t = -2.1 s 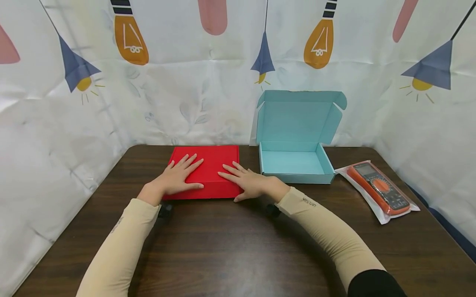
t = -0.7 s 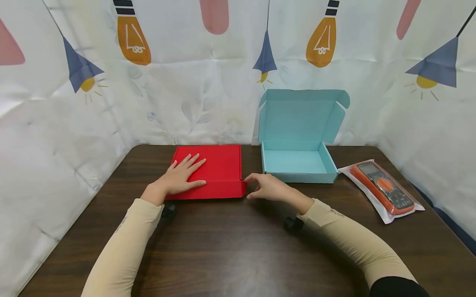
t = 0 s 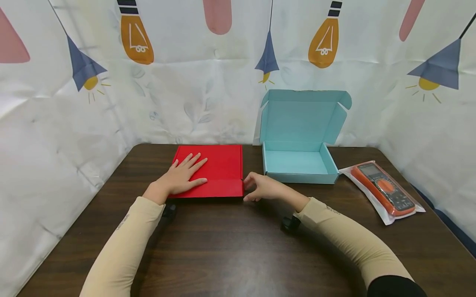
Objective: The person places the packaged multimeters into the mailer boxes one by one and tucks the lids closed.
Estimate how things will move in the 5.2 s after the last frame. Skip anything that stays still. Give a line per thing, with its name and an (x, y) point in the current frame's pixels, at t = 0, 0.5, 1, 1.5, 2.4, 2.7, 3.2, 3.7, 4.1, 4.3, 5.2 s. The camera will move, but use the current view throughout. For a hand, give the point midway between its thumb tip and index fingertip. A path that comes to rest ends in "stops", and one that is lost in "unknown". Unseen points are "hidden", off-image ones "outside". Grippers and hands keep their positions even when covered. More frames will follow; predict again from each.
right hand: (237, 194) (236, 191) (235, 189) (231, 180) stops

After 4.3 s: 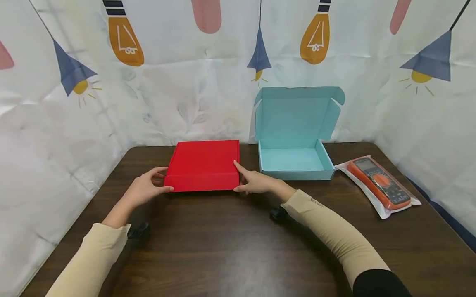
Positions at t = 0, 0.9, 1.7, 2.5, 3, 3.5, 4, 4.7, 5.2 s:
left hand: (161, 180) (161, 181) (162, 180) (161, 178) (172, 172) (186, 173) stops
right hand: (226, 177) (226, 177) (226, 176) (225, 173) (221, 172) (217, 177) stops

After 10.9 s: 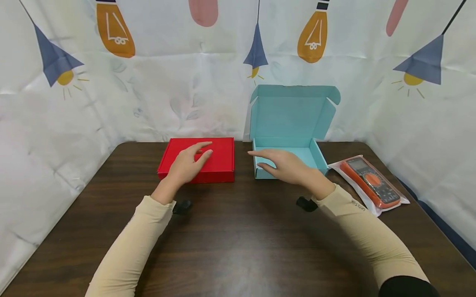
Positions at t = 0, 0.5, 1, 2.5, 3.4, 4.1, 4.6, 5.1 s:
packaged orange multimeter: (370, 183) (370, 183) (370, 183) (367, 184) (367, 182) (372, 176) (374, 170) (370, 166)
left hand: (203, 148) (225, 149) (241, 150) (249, 157) stops
right hand: (247, 160) (283, 144) (318, 138) (346, 167) (346, 166) (352, 161) (352, 155) (344, 152)

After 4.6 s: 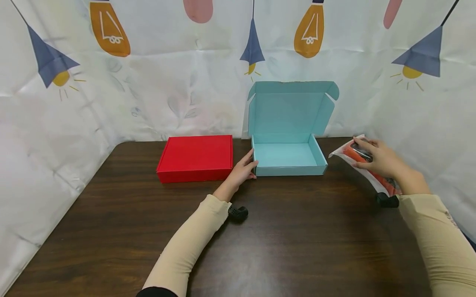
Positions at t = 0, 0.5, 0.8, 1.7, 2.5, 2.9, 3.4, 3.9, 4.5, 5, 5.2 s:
packaged orange multimeter: (373, 165) (368, 161) (361, 158) (335, 153) (314, 148) (310, 147) (302, 142) (296, 143) (291, 144) (288, 145) (286, 147)
right hand: (350, 151) (343, 147) (337, 146) (311, 144) (291, 142) (286, 141) (278, 138) (271, 143) (267, 146) (266, 149) (264, 152)

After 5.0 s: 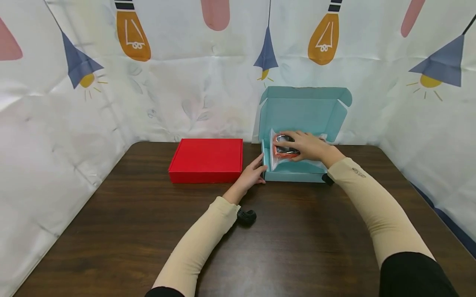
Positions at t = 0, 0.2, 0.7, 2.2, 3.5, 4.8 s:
left hand: (259, 159) (258, 159) (258, 159) (259, 159) (248, 147) (253, 123)
right hand: (276, 153) (275, 156) (273, 159) (273, 161) (304, 151) (336, 121)

